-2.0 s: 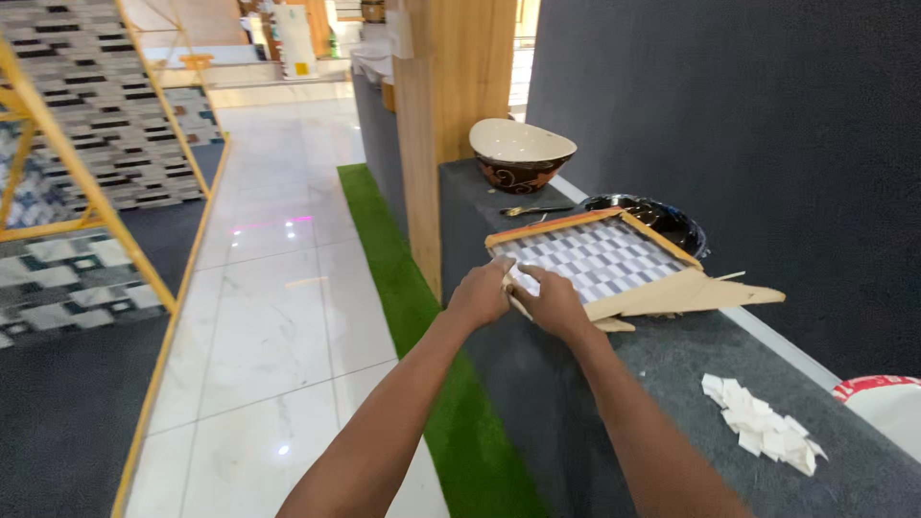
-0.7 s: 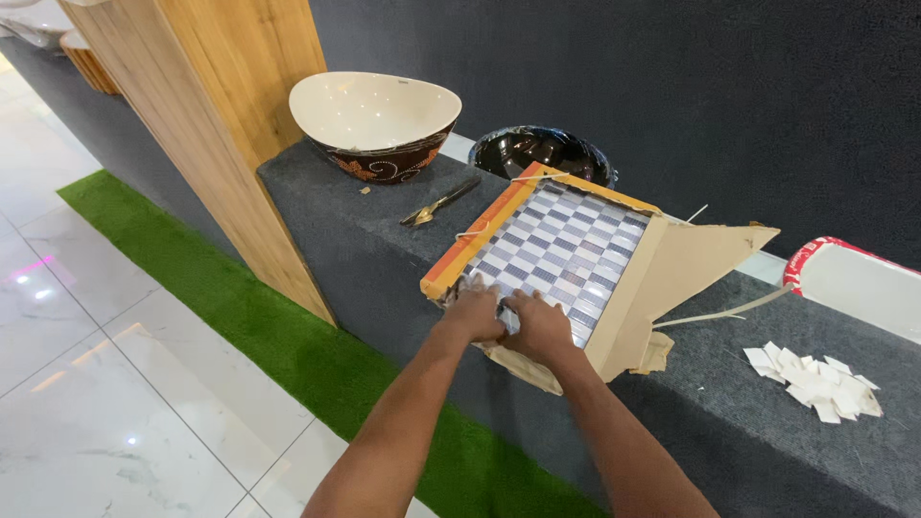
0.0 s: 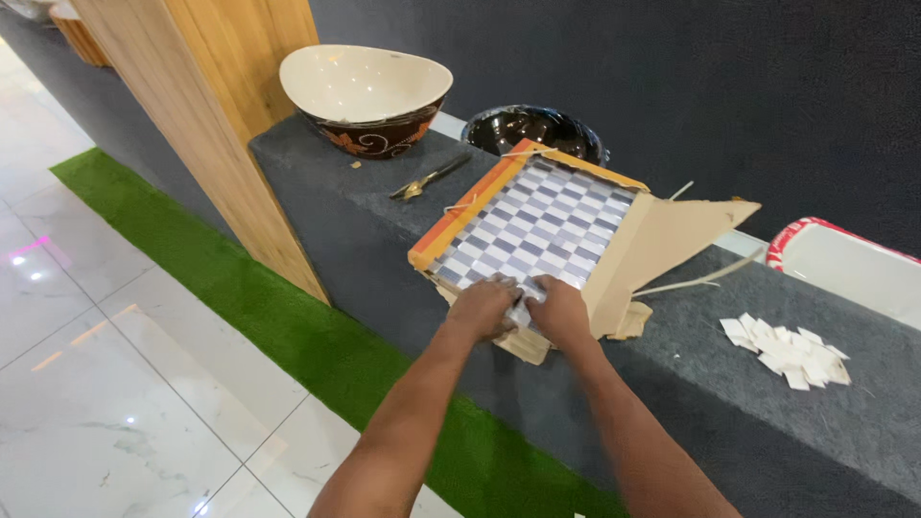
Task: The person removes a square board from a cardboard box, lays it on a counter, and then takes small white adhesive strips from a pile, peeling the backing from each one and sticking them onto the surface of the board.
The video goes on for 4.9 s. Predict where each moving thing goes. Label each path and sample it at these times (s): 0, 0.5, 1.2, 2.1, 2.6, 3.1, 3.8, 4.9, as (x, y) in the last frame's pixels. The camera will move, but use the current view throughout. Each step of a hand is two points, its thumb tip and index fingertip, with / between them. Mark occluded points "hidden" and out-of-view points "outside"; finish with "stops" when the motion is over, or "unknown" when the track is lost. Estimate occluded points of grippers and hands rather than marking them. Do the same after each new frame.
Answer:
checkered tile board with tan back: (537, 229) (537, 229) (542, 240) (543, 240) (550, 242) (549, 241) (554, 251) outside
left hand: (519, 326)/(509, 307) (545, 335)/(544, 316) (571, 338)/(567, 314) (530, 326)/(541, 291) (541, 308)/(540, 315) (535, 294)/(540, 316) (530, 292)/(511, 284) outside
right hand: (528, 298)/(531, 282) (573, 316)/(586, 301) (582, 332)/(583, 340) (604, 307)/(617, 316) (591, 296)/(578, 298) (580, 295)/(578, 297) (582, 306)/(585, 306) outside

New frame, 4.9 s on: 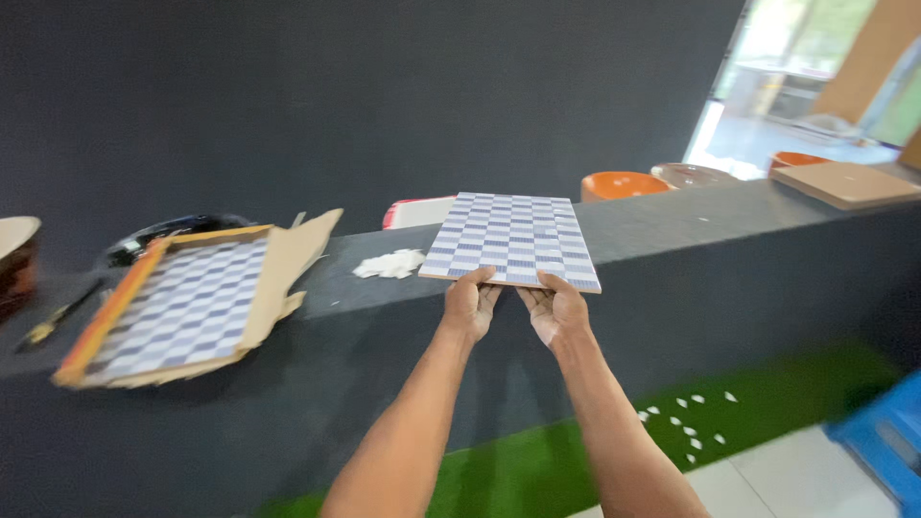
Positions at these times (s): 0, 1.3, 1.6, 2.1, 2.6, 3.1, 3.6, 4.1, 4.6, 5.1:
checkered tile board with tan back: (511, 237) (722, 206) (764, 194) (740, 190) (726, 173) (703, 174) (662, 190) (661, 200) (653, 220) (644, 229)
left hand: (500, 263)/(481, 259) (715, 210)/(695, 217) (750, 204)/(733, 212) (732, 217)/(741, 244) (735, 191)/(716, 191) (680, 203)/(673, 209) (659, 227)/(651, 221) (657, 214)/(639, 212) (635, 239)/(615, 243) (600, 254)/(581, 246)
right hand: (540, 267)/(543, 269) (739, 227)/(743, 231) (774, 211)/(776, 217) (738, 210)/(753, 211) (699, 209)/(698, 214) (693, 203)/(689, 185) (658, 250)/(656, 257) (667, 253)/(665, 253) (672, 250)/(673, 249) (646, 264)/(646, 269)

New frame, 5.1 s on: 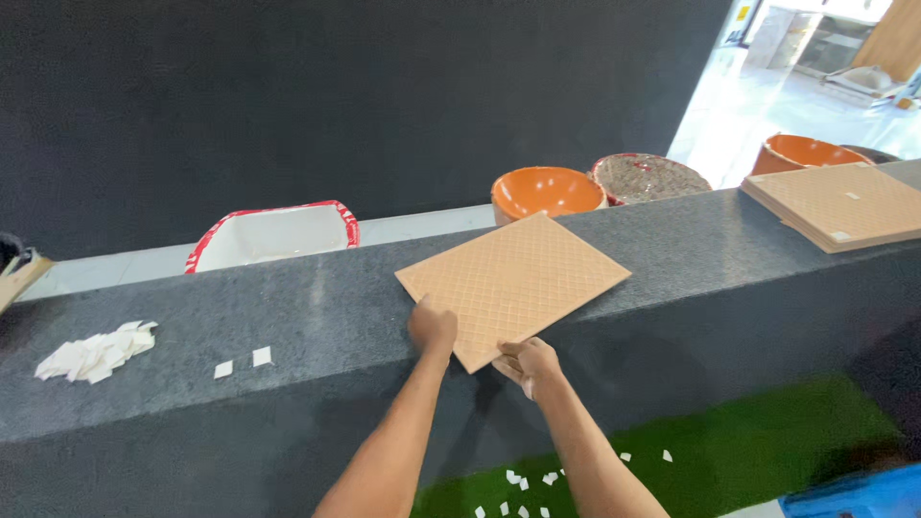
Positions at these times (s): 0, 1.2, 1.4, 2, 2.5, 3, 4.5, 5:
checkered tile board with tan back: (514, 282) (505, 280) (501, 281) (479, 294) (443, 320) (438, 323) (411, 294) (415, 298)
left hand: (447, 318)/(432, 300) (456, 350)/(459, 334) (446, 342)/(451, 329) (409, 343)/(424, 340) (363, 400)/(379, 374) (375, 387)/(374, 361) (345, 368)/(345, 352) (350, 371)/(345, 353)
right hand: (500, 344)/(509, 343) (480, 355)/(466, 324) (470, 354)/(458, 334) (422, 367)/(431, 351) (394, 401)/(381, 379) (433, 397)/(413, 366) (394, 358)/(384, 335) (393, 360)/(396, 329)

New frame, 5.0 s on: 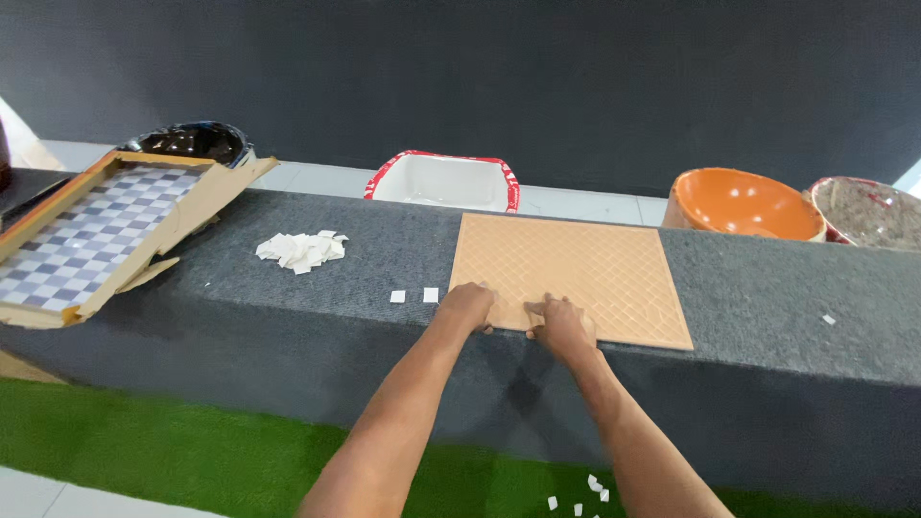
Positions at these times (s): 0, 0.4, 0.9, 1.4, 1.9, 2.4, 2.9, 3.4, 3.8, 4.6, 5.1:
left hand: (489, 329)/(486, 310) (493, 322)/(485, 310) (497, 316)/(490, 306) (440, 273)/(446, 251) (377, 272)/(373, 260) (330, 265)/(330, 250) (303, 246)/(303, 247) (322, 253)/(325, 254) (318, 235)/(321, 238) (308, 224)/(316, 224) (311, 228)/(315, 230)
right hand: (532, 333)/(541, 304) (511, 330)/(517, 305) (500, 317)/(498, 293) (451, 279)/(461, 251) (385, 279)/(392, 249) (339, 270)/(341, 244) (322, 249)/(322, 234) (334, 254)/(337, 246) (325, 245)/(327, 233) (333, 243)/(345, 245) (343, 240)/(345, 236)

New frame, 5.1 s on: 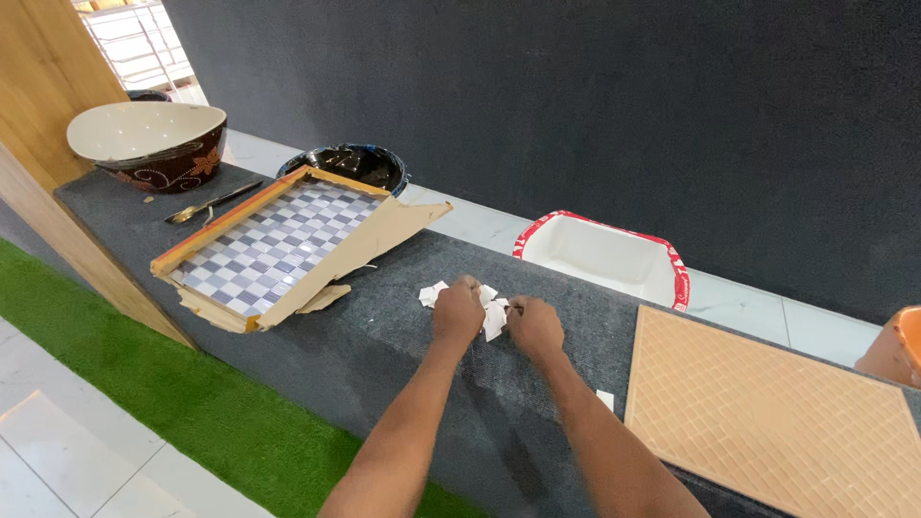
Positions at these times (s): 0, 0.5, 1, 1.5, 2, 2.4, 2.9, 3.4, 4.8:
small white adhesive square: hidden hidden (496, 305) (514, 297) (562, 311) (622, 346) (712, 418) outside outside
left hand: (477, 290)/(477, 291) (494, 310)/(502, 293) (491, 323)/(492, 297) (506, 299)/(506, 297) (558, 306)/(561, 311) (613, 338)/(616, 341) (706, 406)/(703, 404) (875, 510)/(874, 511) outside
right hand: (510, 313)/(508, 306) (523, 320)/(533, 312) (498, 313)/(496, 310) (516, 298)/(519, 298) (563, 312)/(566, 312) (627, 347)/(635, 342) (720, 424)/(727, 412) outside outside

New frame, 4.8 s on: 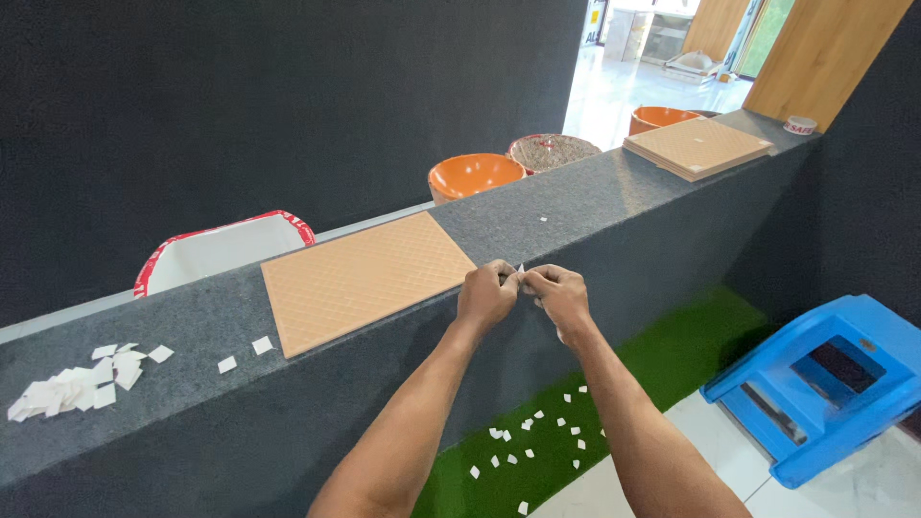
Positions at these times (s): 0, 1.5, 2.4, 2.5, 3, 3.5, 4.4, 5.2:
small white adhesive square: (521, 273) (502, 263) (406, 270) (416, 268) (465, 261) (473, 263) (474, 270) (472, 277)
left hand: (515, 276)/(516, 276) (468, 269)/(469, 271) (391, 275)/(396, 276) (401, 276)/(405, 278) (455, 270)/(457, 269) (458, 268)/(460, 268) (460, 281)/(463, 281) (465, 280)/(459, 281)
right hand: (519, 281)/(519, 280) (510, 268)/(510, 270) (414, 274)/(419, 276) (422, 271)/(427, 273) (475, 266)/(473, 266) (483, 264)/(481, 267) (481, 270)/(485, 274) (471, 272)/(473, 275)

